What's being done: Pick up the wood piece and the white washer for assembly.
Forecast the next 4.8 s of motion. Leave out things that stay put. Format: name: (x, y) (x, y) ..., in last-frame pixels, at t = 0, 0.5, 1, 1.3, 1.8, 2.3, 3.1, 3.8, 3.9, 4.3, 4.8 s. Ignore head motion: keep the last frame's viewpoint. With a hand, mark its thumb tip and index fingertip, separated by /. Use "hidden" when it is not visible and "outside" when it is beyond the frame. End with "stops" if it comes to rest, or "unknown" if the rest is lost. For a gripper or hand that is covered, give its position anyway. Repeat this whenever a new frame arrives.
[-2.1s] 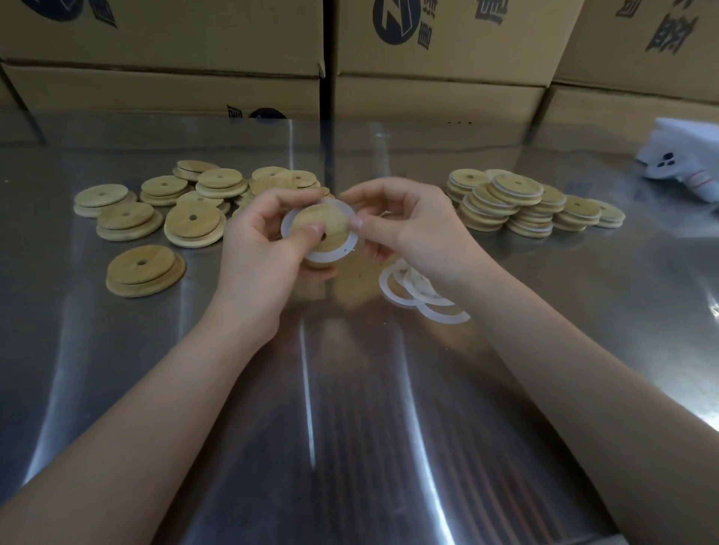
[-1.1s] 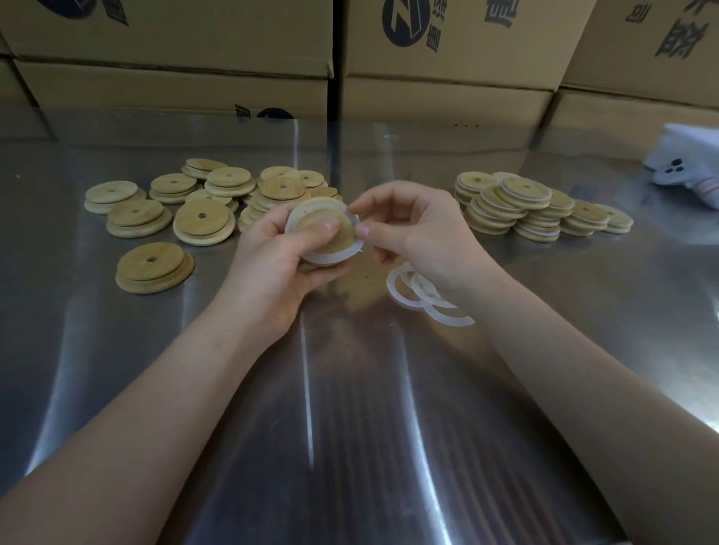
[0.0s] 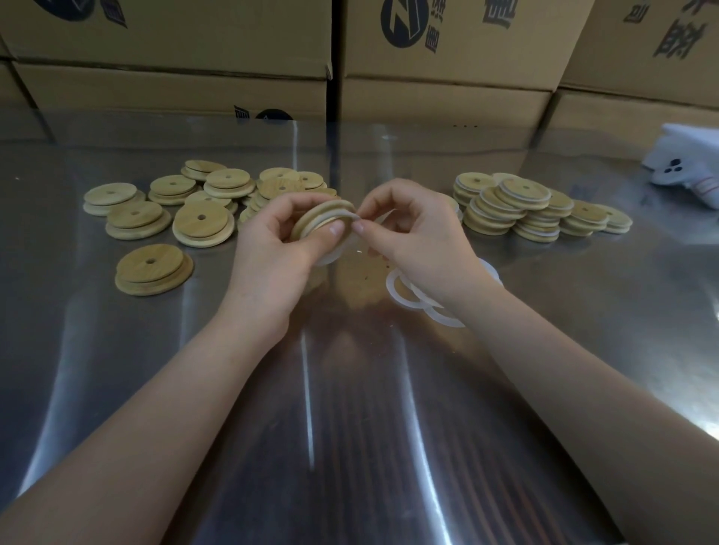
round wooden lid with hole: (324, 221) (326, 235) (326, 234) (329, 232) (340, 241) (337, 238) (334, 223) (334, 233) (332, 231) (329, 226) (330, 225)
white silicone washer ring: (329, 235) (330, 244) (330, 240) (336, 242) (344, 244) (340, 243) (342, 232) (338, 238) (335, 235) (333, 232) (336, 229)
left hand: (340, 226)/(339, 200) (343, 240)/(347, 210) (343, 243)/(346, 214) (346, 246)/(348, 216) (342, 223)/(343, 210) (343, 225)/(340, 204) (342, 235)/(342, 207) (350, 228)/(352, 206) (342, 220)/(345, 204) (341, 226)/(334, 209) (348, 236)/(345, 211)
right hand: (355, 224)/(361, 219) (358, 237)/(357, 234) (368, 234)/(362, 235) (369, 229)/(365, 230) (359, 224)/(363, 217) (364, 225)/(367, 226) (370, 223)/(371, 225) (361, 226)/(364, 224) (367, 223)/(369, 220) stops

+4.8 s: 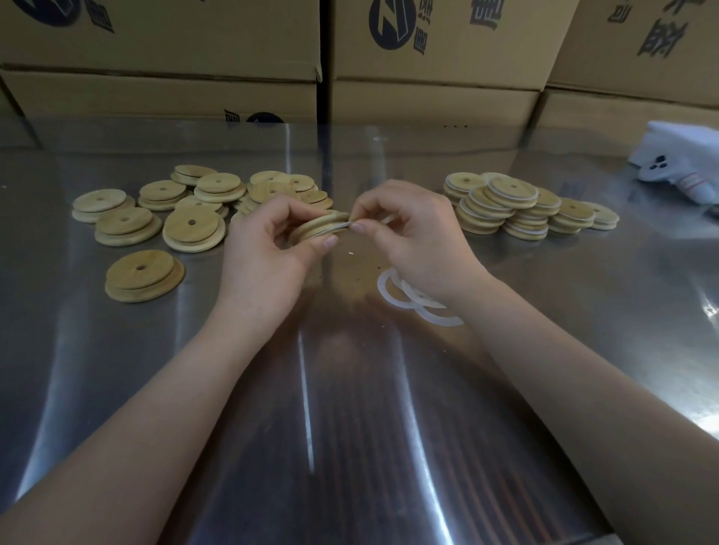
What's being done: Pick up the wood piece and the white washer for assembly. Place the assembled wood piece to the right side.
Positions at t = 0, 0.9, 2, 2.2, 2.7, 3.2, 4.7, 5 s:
round wooden lid with hole: (320, 227) (325, 228) (331, 238) (332, 237) (406, 191) (425, 198) stops
white silicone washer ring: (326, 231) (328, 234) (332, 238) (332, 238) (406, 198) (423, 204) stops
left hand: (338, 238)/(334, 214) (335, 232)/(331, 211) (316, 218)/(323, 209) (309, 213)/(324, 210) (324, 236)/(345, 246) (337, 254)/(354, 260) (305, 239)/(325, 241) (296, 229)/(316, 230)
right hand: (357, 223)/(355, 225) (354, 221)/(352, 219) (349, 217)/(349, 224) (349, 216)/(348, 226) (427, 186)/(419, 176) (437, 200)/(438, 192) (333, 265)/(333, 241) (332, 265)/(331, 244)

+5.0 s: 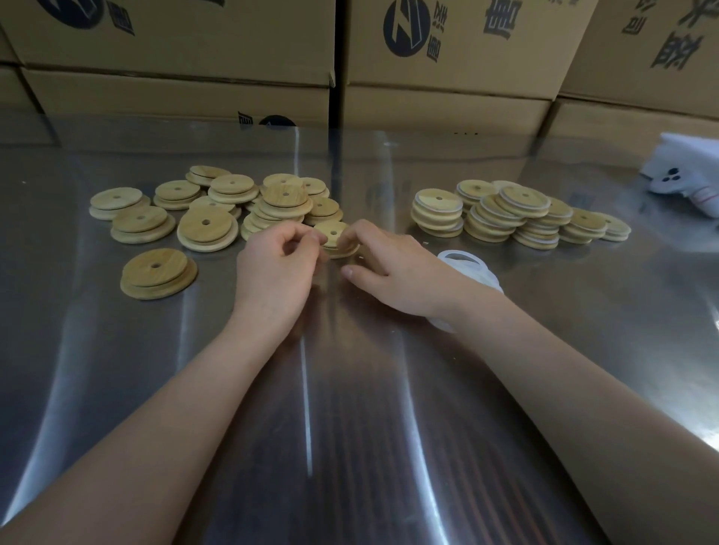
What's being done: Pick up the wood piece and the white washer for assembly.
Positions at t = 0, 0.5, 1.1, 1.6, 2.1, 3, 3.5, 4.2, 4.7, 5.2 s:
round wooden lid with hole: (335, 238) (322, 263) (317, 271) (323, 255) (326, 247) (324, 244) (322, 249) (323, 251) (330, 252) (350, 256)
white silicone washer ring: hidden hidden hidden (444, 284) (445, 283) (431, 279) (433, 282) (436, 277) (435, 277) (361, 270)
left hand: (309, 232)/(328, 234) (335, 265)/(322, 224) (345, 277)/(302, 245) (353, 257)/(312, 223) (356, 250)/(319, 211) (358, 255)/(327, 207) (357, 279)/(326, 224) (344, 249)/(325, 222) (329, 243)/(334, 220) (364, 231)/(360, 216)
right hand: (343, 269)/(343, 248) (365, 265)/(334, 261) (437, 234)/(403, 240) (453, 260)/(419, 270) (436, 268)/(416, 270) (432, 259)/(418, 241) (440, 264)/(417, 250) (436, 254)/(411, 259) (422, 251)/(411, 257) (374, 243)/(369, 241)

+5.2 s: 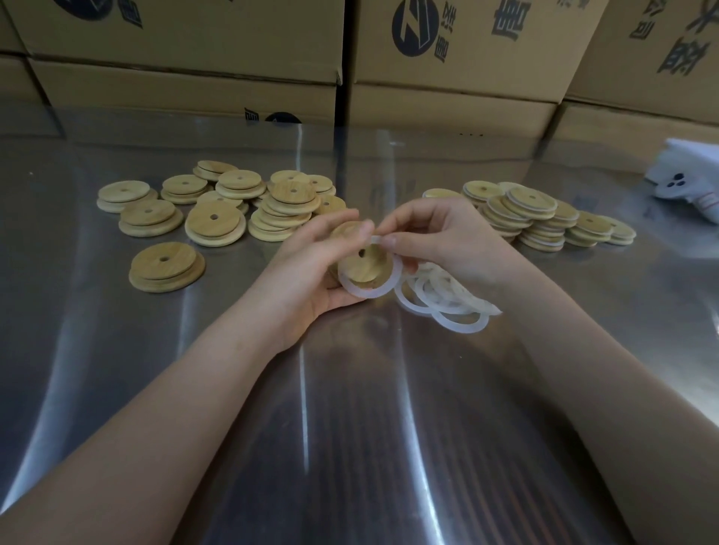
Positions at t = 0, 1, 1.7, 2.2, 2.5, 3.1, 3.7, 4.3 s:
round wooden lid with hole: (359, 253) (361, 248) (359, 237) (354, 233) (352, 233) (338, 225) (339, 225) (334, 230)
white silicone washer ring: (370, 267) (369, 255) (371, 250) (365, 247) (363, 247) (344, 240) stops
left hand: (374, 228)/(369, 214) (362, 256)/(373, 205) (361, 252)/(377, 197) (361, 244)/(376, 207) (360, 245)/(374, 213) (359, 232)/(361, 202) (353, 244)/(355, 218) (365, 232)/(364, 207)
right hand: (383, 241)/(378, 239) (381, 224)/(377, 225) (390, 223)/(385, 224) (390, 222)/(386, 223) (388, 223)/(384, 224) (367, 223)/(374, 216) (375, 229)/(377, 228) (365, 237)/(368, 235)

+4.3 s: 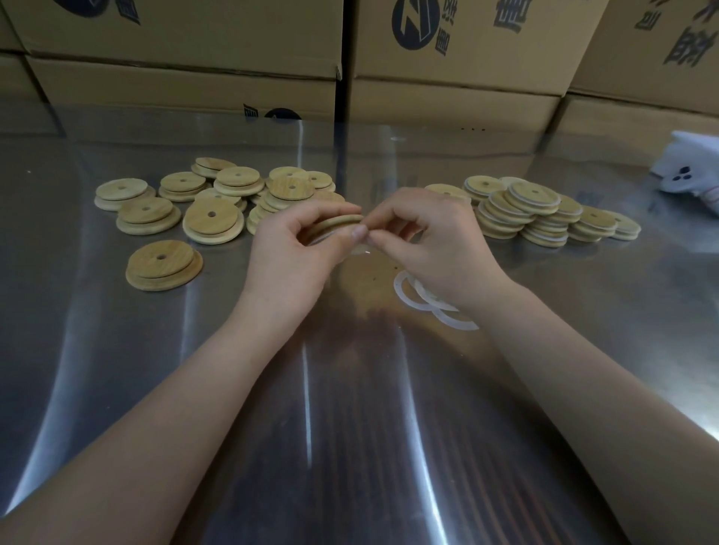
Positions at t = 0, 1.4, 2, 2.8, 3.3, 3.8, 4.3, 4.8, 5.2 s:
round wooden lid with hole: (333, 227) (344, 225) (338, 224) (347, 237) (346, 241) (343, 232) (335, 228) (341, 228) (340, 232)
white silicone washer ring: (339, 236) (345, 232) (340, 237) (352, 245) (351, 251) (347, 244) (341, 236) stops
left hand: (363, 228)/(363, 203) (378, 253)/(372, 207) (353, 223)/(350, 200) (352, 250)/(360, 230) (345, 252)/(356, 234) (330, 251)/(349, 234) (339, 244)/(344, 223) (330, 244)/(350, 225) (363, 240)/(353, 225)
right hand: (364, 234)/(367, 231) (381, 228)/(386, 227) (358, 233)/(382, 247) (379, 251)/(401, 265) (377, 253)/(395, 267) (376, 242)/(388, 248) (377, 234)/(376, 236) (368, 240)/(375, 242) (366, 238)/(375, 238)

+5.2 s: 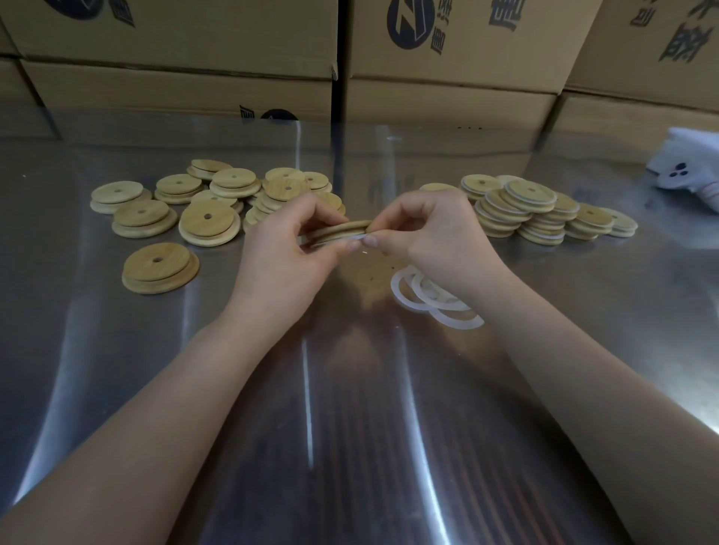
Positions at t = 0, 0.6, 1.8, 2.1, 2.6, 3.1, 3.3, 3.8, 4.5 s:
left hand: (359, 240)/(348, 226) (341, 216)/(344, 196) (343, 235)/(349, 211) (342, 238)/(351, 211) (343, 237)/(351, 209) (350, 242)/(347, 214) (349, 236)/(345, 215) (342, 229)/(342, 210) (346, 235)/(345, 192)
right hand: (362, 238)/(370, 238) (363, 231)/(373, 223) (372, 216)/(373, 219) (373, 215)/(372, 220) (372, 216)/(372, 221) (368, 215)/(367, 217) (373, 209)/(366, 206) (377, 215)/(380, 189) (377, 226)/(368, 205)

